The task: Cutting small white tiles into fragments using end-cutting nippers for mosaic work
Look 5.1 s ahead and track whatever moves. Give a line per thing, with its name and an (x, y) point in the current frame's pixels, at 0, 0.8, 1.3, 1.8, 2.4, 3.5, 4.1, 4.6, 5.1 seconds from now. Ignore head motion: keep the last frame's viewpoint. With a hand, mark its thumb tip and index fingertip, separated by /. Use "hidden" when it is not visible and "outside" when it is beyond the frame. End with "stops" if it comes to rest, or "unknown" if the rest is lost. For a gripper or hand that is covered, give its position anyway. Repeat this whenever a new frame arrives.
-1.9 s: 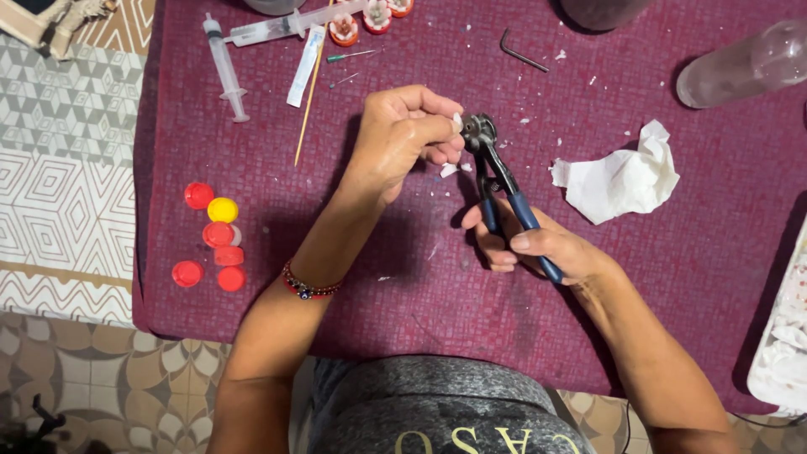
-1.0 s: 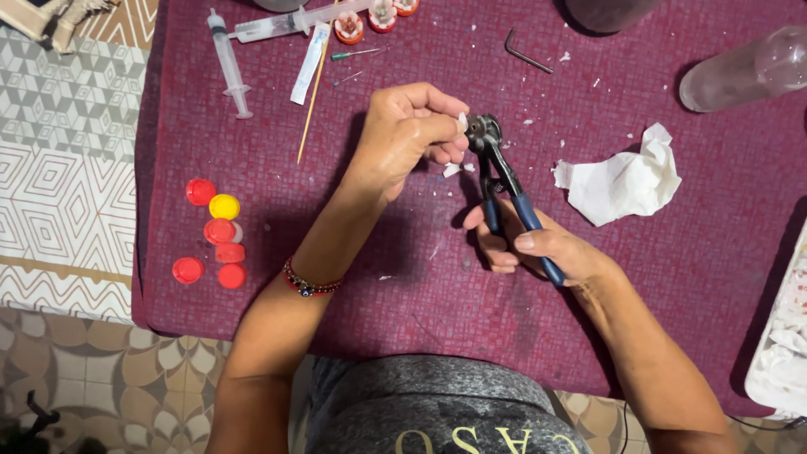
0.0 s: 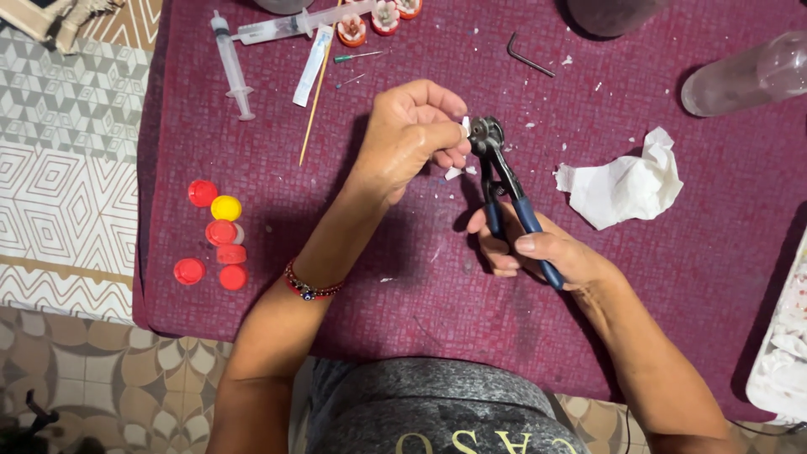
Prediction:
blue-handled tile nippers: (503, 183) (505, 183) (499, 181) (504, 184) (529, 158) (526, 161) (524, 161) (515, 178) (510, 180)
small white tapered tile piece: (467, 126) (467, 128) (463, 128) (466, 130) (477, 108) (474, 117) (466, 114) (478, 125) (472, 124)
left hand: (461, 138)/(465, 116) (464, 138)/(465, 123) (460, 137)/(462, 122) (463, 140)/(466, 126) (462, 129)/(487, 93) (472, 113)/(473, 105) (468, 121)/(473, 94) (479, 130)/(476, 119) (472, 129)/(470, 121)
right hand: (519, 246)/(469, 229) (523, 246)/(471, 232) (512, 244)/(478, 232) (521, 245)/(475, 231) (546, 218)/(503, 212) (546, 226)/(492, 210) (545, 227)/(492, 211) (542, 249)/(484, 227) (528, 251)/(481, 234)

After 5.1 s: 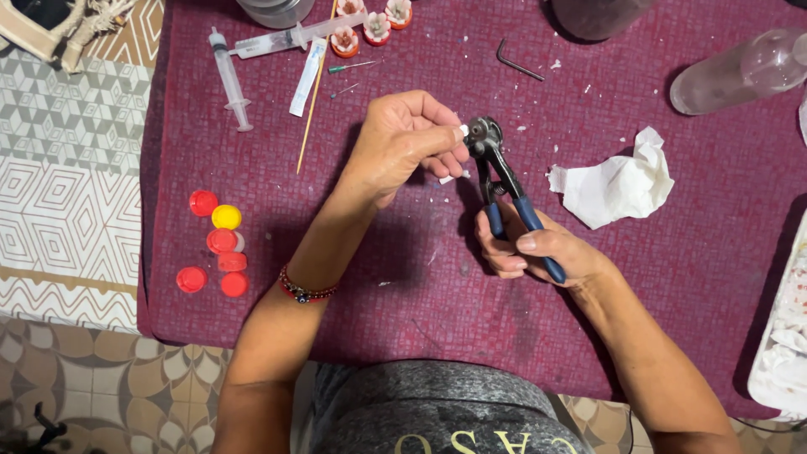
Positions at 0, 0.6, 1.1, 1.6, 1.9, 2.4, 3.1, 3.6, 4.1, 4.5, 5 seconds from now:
blue-handled tile nippers: (502, 183) (504, 184) (501, 186) (522, 160) (521, 162) (519, 165) (503, 184) (499, 191) stops
small white tapered tile piece: (463, 130) (465, 135) (463, 136) (461, 112) (460, 106) (461, 114) (457, 140) stops
left hand: (463, 134)/(461, 127) (462, 140)/(464, 129) (458, 144)/(463, 130) (457, 127)/(469, 94) (460, 123)/(469, 92) (459, 112)/(459, 71) (447, 144)/(455, 129) stops
right hand: (521, 252)/(476, 237) (532, 254)/(475, 236) (523, 254)/(482, 240) (552, 225)/(495, 215) (544, 223)/(503, 220) (541, 227)/(501, 222) (529, 256)/(480, 235) (531, 263)/(476, 242) (531, 260)/(478, 242) (528, 259)/(477, 242) (519, 258)/(474, 244)

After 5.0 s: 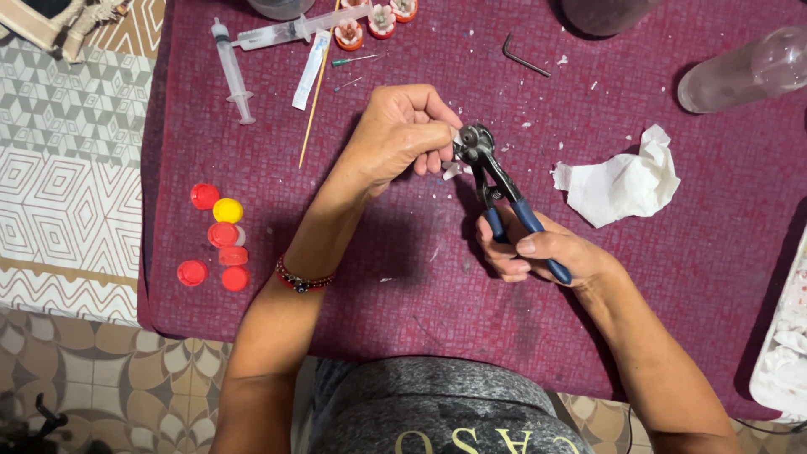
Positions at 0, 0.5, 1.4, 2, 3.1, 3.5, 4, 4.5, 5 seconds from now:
left hand: (449, 137)/(461, 124) (449, 140)/(463, 125) (450, 129)/(456, 126) (440, 143)/(451, 132) stops
right hand: (523, 255)/(477, 240) (522, 257)/(477, 239) (505, 247)/(495, 235) (525, 259)/(479, 242) (504, 256)/(488, 244) (514, 258)/(487, 244) (511, 260)/(490, 243) (519, 261)/(488, 244) (501, 255)/(496, 244)

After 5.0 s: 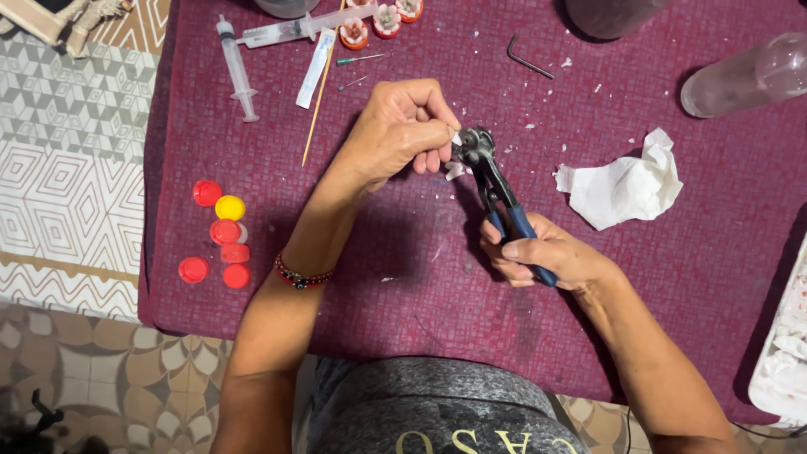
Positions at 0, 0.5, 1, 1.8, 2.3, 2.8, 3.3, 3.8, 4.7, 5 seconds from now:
blue-handled tile nippers: (496, 190) (533, 160) (526, 166) stops
small white tapered tile piece: (456, 139) (412, 118) (420, 144) stops
white petal-shaped tile piece: hidden (428, 100) (428, 100) (428, 100) (428, 100) (416, 106) (403, 112) (398, 137) (402, 139) hidden
left hand: (442, 140)/(451, 135) (408, 114)/(414, 113) (403, 95)/(412, 101) (439, 51)/(428, 62) (435, 26)/(443, 31) (434, 106)/(422, 102) (405, 120)/(403, 118) (379, 143)/(398, 125) (394, 135)/(402, 126) (407, 147)/(414, 134)
right hand: (503, 255)/(499, 244) (550, 231)/(516, 217) (545, 240)/(509, 223) (548, 229)/(514, 217) (548, 237)/(501, 216) (546, 232)/(505, 218) (546, 231)/(509, 218) (552, 234)/(497, 213) stops

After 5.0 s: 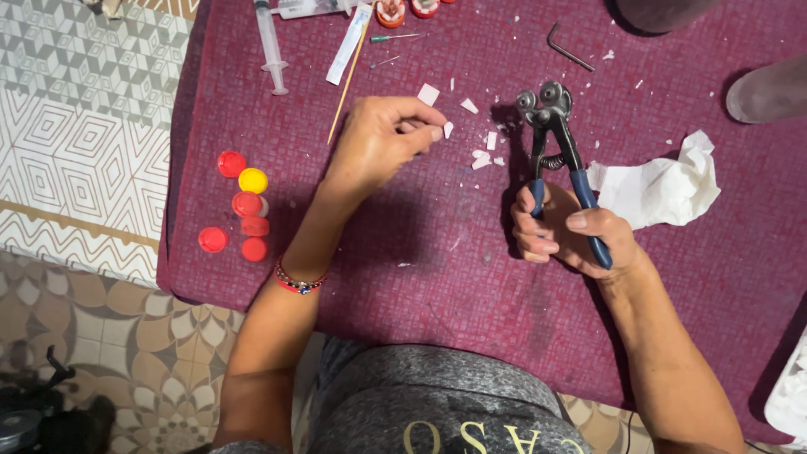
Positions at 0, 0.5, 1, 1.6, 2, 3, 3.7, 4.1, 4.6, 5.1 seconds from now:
blue-handled tile nippers: (556, 155) (556, 157) (557, 157) (556, 156) (558, 160) (527, 183) (524, 181) (522, 185) stops
small white rectangular tile piece: (480, 163) (480, 163) (480, 163) (489, 134) (496, 112) (484, 141) (484, 139) (480, 142) stops
left hand: (435, 132)/(442, 120) (460, 134)/(467, 130) (450, 111)/(458, 111) (499, 148)/(498, 146) (497, 112)/(510, 90) (477, 139)/(485, 126) (476, 137)/(485, 123) (473, 139)/(479, 127) stops
right hand: (574, 232)/(519, 205) (572, 233)/(519, 206) (571, 226)/(532, 211) (571, 229)/(522, 207) (570, 232)/(520, 207) (556, 251)/(511, 233) (550, 246)/(510, 230) (549, 255)/(506, 238) (548, 254)/(511, 239) (535, 259)/(510, 246)

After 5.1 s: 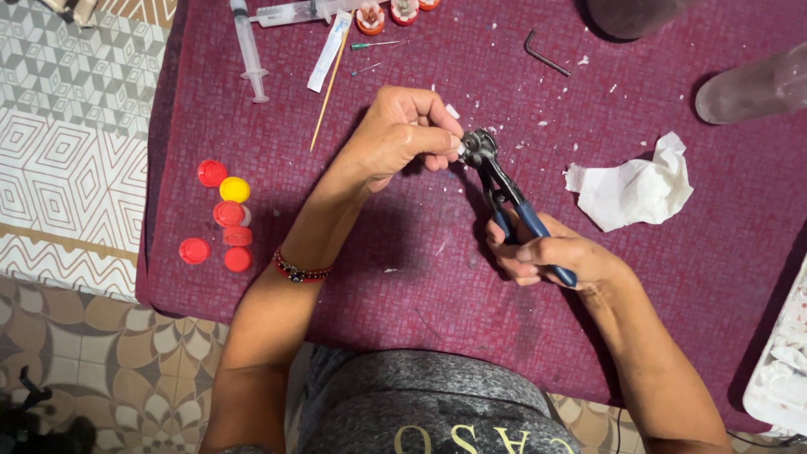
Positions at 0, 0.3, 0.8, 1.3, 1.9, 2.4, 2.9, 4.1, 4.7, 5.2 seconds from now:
blue-handled tile nippers: (503, 190) (505, 202) (500, 203) (503, 193) (503, 192) (501, 191) (500, 191) (585, 152) (579, 110) (580, 98)
small white rectangular tile piece: (460, 148) (465, 154) (461, 154) (462, 145) (465, 138) (463, 140) (464, 142) (494, 182) (495, 177) (486, 177)
left hand: (456, 145)/(463, 132) (460, 150)/(470, 138) (456, 149)/(464, 137) (456, 145)/(463, 130) (461, 136)/(464, 125) (459, 139)/(464, 125) (457, 143)/(464, 129) (484, 185)/(504, 173) (485, 183)/(517, 146) (475, 180)/(510, 137)
right hand: (519, 259)/(494, 246) (506, 276)/(485, 259) (503, 273)/(493, 264) (512, 261)/(492, 245) (517, 266)/(479, 246) (513, 262)/(483, 242) (507, 263)/(487, 245) (516, 221)/(525, 191) (501, 178)/(522, 155) (499, 176)/(524, 147)

